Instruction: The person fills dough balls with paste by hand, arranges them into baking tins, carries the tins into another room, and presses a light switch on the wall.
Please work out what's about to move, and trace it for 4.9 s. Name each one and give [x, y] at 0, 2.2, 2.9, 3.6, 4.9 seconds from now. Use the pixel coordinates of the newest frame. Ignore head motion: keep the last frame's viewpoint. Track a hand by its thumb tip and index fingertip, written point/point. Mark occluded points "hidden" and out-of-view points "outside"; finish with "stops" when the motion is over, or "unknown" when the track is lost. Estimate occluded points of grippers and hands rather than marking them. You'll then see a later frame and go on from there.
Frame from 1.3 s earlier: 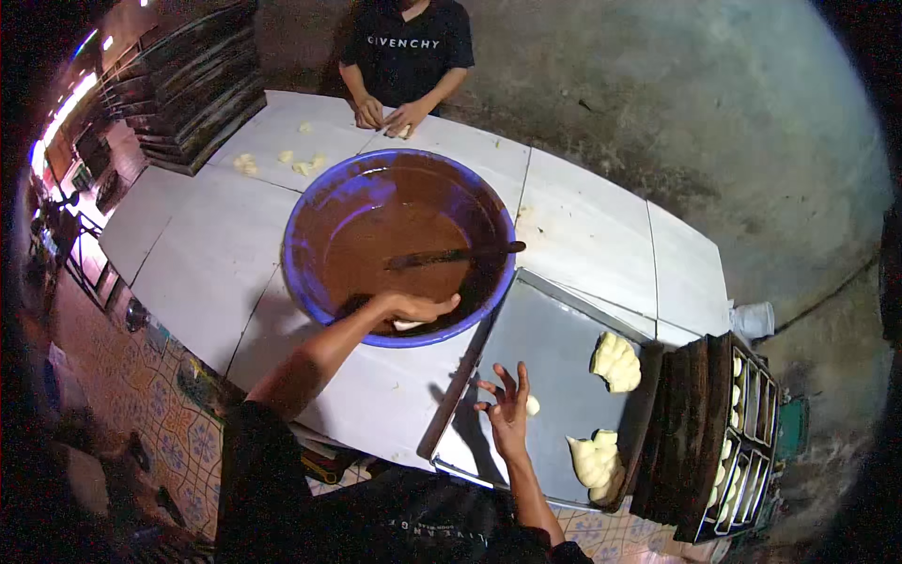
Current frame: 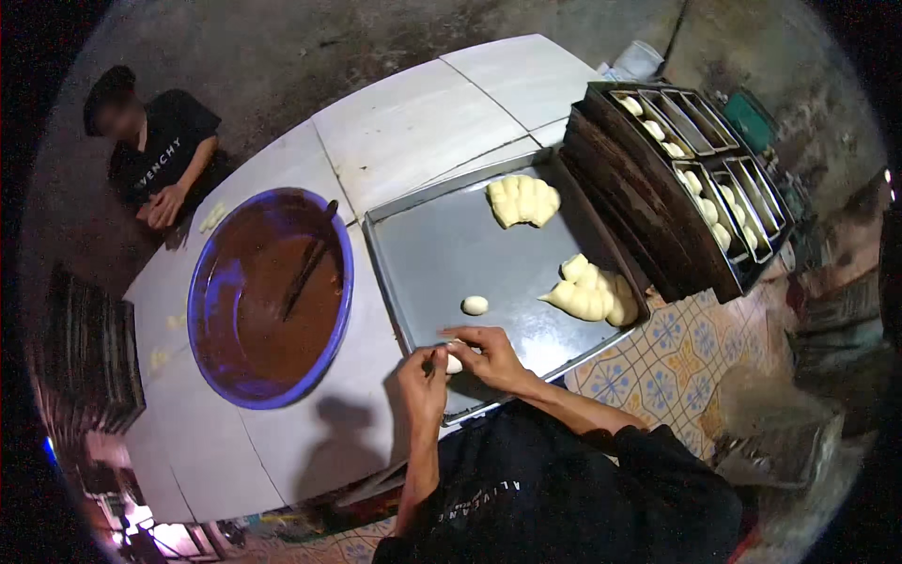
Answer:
pale dough ball: [450, 362] [658, 105] stops
pale dough ball: [574, 268] [574, 268] [502, 298] [441, 310] [452, 333]
left hand: [442, 351]/[438, 350] [451, 380]/[452, 374] [452, 346]/[452, 326] [350, 351]/[413, 305] [446, 346]/[441, 331]
right hand: [447, 354]/[440, 343] [592, 185]/[579, 165] [503, 317]/[496, 292] [458, 341]/[425, 291] [456, 333]/[452, 325]

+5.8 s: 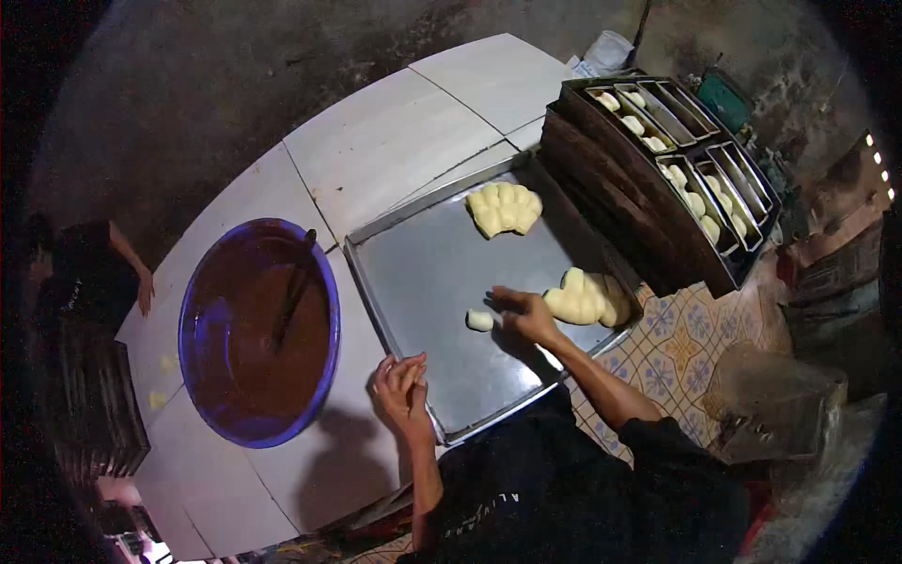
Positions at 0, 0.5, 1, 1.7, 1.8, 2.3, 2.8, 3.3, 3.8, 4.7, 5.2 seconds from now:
pale dough ball: [479, 320] [479, 320] [479, 320] [479, 320] [479, 320] [479, 320] [479, 320] [479, 320] [478, 306] [662, 117] [663, 108]
pale dough ball: [574, 279] [568, 256] [430, 361] [297, 326] [328, 361] [401, 345] [439, 370] [463, 378] [485, 314] [657, 119] [656, 102]
left hand: [423, 377]/[393, 357] [432, 371]/[426, 359] [432, 366]/[427, 358] [298, 304]/[307, 311] [313, 311]/[319, 314] [364, 355]/[391, 335] [440, 368]/[435, 362] [448, 383]/[421, 360] [419, 381]/[417, 374] [421, 385]/[423, 384] [418, 390]/[421, 390]
right hand: [511, 313]/[500, 291] [564, 265]/[571, 249] [438, 340]/[423, 330] [446, 358]/[426, 292] [437, 363]/[421, 302] [425, 354]/[417, 338] [444, 365]/[435, 356] [469, 368]/[453, 357] [480, 332]/[474, 307] [640, 103]/[651, 113] [627, 199]/[607, 174]

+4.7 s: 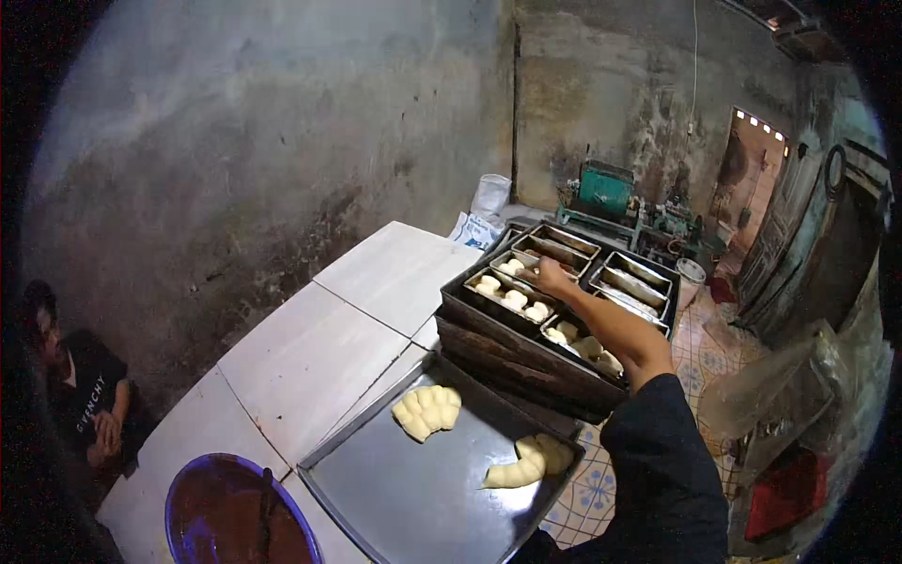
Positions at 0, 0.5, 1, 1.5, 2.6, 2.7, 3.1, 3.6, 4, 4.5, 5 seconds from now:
pale dough ball: [527, 447] [527, 447] [520, 447] [407, 561] [348, 554] [373, 554] [397, 560] [431, 562] [433, 516] [427, 522] [427, 522]
pale dough ball: hidden hidden hidden [493, 479] [493, 479] [493, 479] [493, 479] [493, 479] [493, 479] [455, 525] [414, 524]
pale dough ball: hidden hidden hidden hidden hidden hidden hidden hidden [513, 476] [491, 497] [482, 480]
left hand: outside outside outside outside/[393, 557] [288, 560]/[325, 542] outside/[351, 542] outside/[382, 560] outside/[418, 563] outside/[385, 563] outside/[396, 563] [472, 562]/[461, 550]
right hand: [509, 270]/[522, 271] [512, 387]/[488, 374] [514, 452]/[510, 439] [401, 556]/[393, 547] [392, 553]/[375, 537] [390, 549]/[380, 546] [408, 561]/[394, 551] [427, 560]/[409, 541] [449, 518]/[431, 502] [471, 527]/[448, 515] [415, 535]/[396, 498]

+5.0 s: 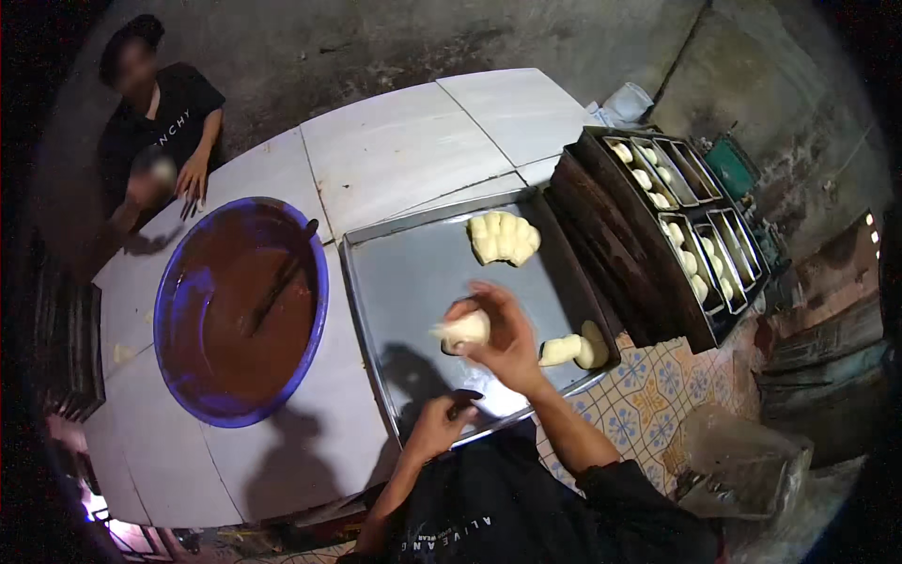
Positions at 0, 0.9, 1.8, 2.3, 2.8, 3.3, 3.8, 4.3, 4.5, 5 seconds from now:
pale dough ball: [455, 346] [455, 346] [455, 346] [455, 346] [455, 346] [455, 346] [457, 340] [695, 175] [673, 193] [689, 192]
pale dough ball: [465, 331] [400, 389] [308, 321] [378, 367] [415, 391] [475, 351] [454, 349] [685, 176] [666, 193] [682, 193]
pale dough ball: [532, 332] [528, 303] stops
left hand: [469, 413]/[467, 394] [410, 393]/[409, 387] [299, 297]/[310, 317] [354, 366]/[378, 355] [416, 387]/[417, 389] [408, 406]/[393, 382] [407, 403]/[406, 394] [415, 403]/[419, 391] stops
right hand: [454, 347]/[459, 294] [411, 372]/[397, 366] [402, 399]/[394, 333] [401, 384]/[392, 364] [423, 396]/[418, 383] [460, 354]/[451, 332] [450, 352]/[445, 335] [675, 181]/[686, 167] [668, 184]/[679, 196] [544, 300]/[542, 278]

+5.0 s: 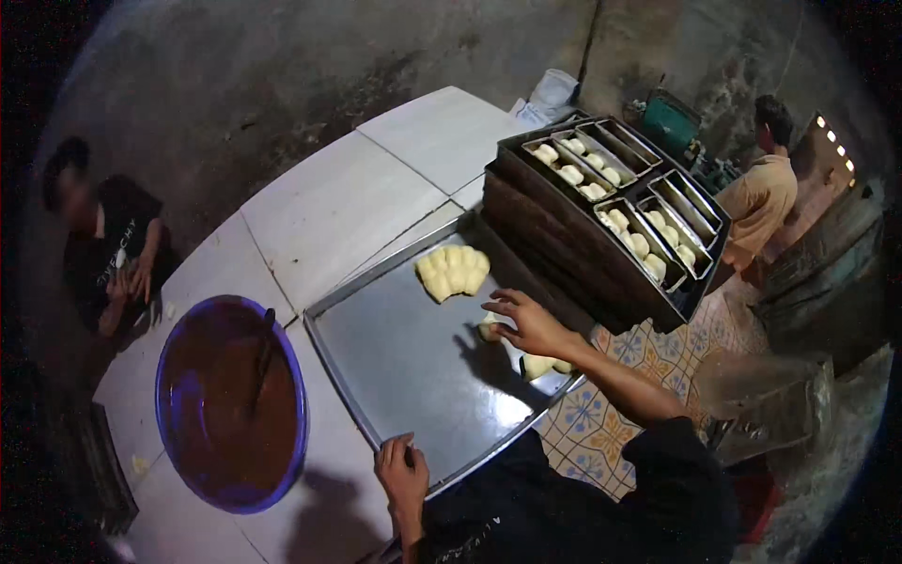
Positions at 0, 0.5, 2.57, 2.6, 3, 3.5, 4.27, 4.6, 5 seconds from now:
pale dough ball: [490, 329] [437, 393] [403, 428] [408, 435] [432, 440] [455, 376] stops
pale dough ball: [538, 364] [538, 364] [538, 364] [538, 364] [538, 364] [492, 392] [424, 429] [365, 451] [403, 388]
small dough scrap: hidden hidden hidden hidden hidden hidden [453, 339] [465, 315] [456, 318]
left hand: [413, 450]/[409, 440] [426, 409]/[418, 397] [399, 436]/[400, 431] [399, 434]/[401, 431] [438, 439]/[419, 424] [423, 436]/[417, 424] [425, 440]/[427, 434] [314, 462]/[345, 418] [366, 437]/[342, 413]
right hand: [497, 324]/[490, 304] [432, 405]/[424, 392] [399, 431]/[392, 423] [403, 435]/[394, 427] [436, 434]/[419, 414] [541, 362]/[526, 336] [451, 347]/[445, 310] [464, 338]/[456, 322] [389, 435]/[372, 411]

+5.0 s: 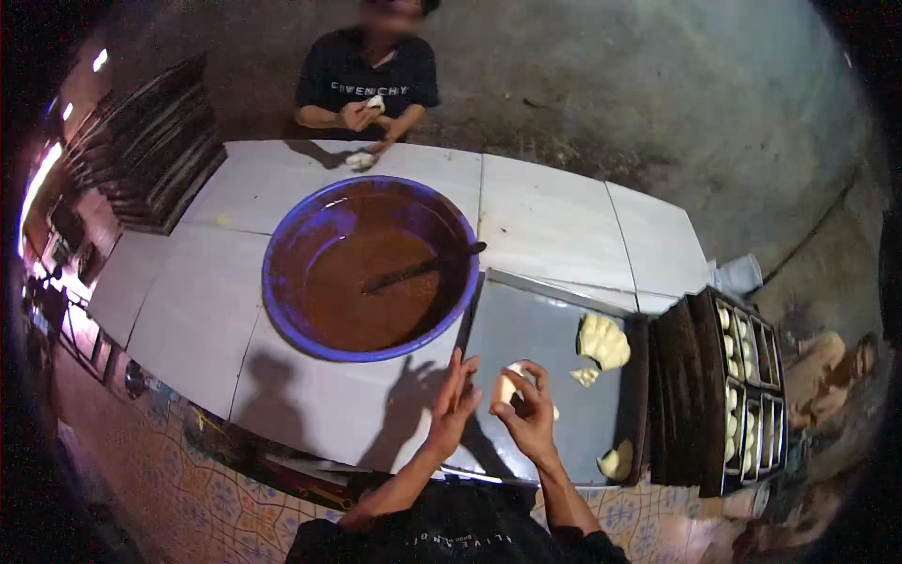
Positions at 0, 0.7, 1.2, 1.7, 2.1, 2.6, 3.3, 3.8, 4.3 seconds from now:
pale dough ball: [554, 413] [554, 413] [554, 413] [554, 413] [554, 413] [554, 413] [568, 417] [780, 398] [777, 403]
pale dough ball: [510, 385] [501, 379] [398, 337] [475, 369] [497, 405] [504, 442] [570, 422] [775, 405] hidden
left hand: [474, 390]/[470, 358] [437, 360]/[483, 360] [419, 285]/[419, 305] [455, 363]/[469, 361] [491, 409]/[491, 406] [497, 441]/[498, 398] [462, 424]/[468, 412] stops
right hand: [494, 404]/[500, 378] [489, 400]/[483, 352] [497, 389]/[496, 351] [480, 388]/[482, 370] [499, 404]/[503, 391] [509, 434]/[506, 415] [568, 427]/[571, 407] [771, 397]/[795, 386] [783, 417]/[795, 402]

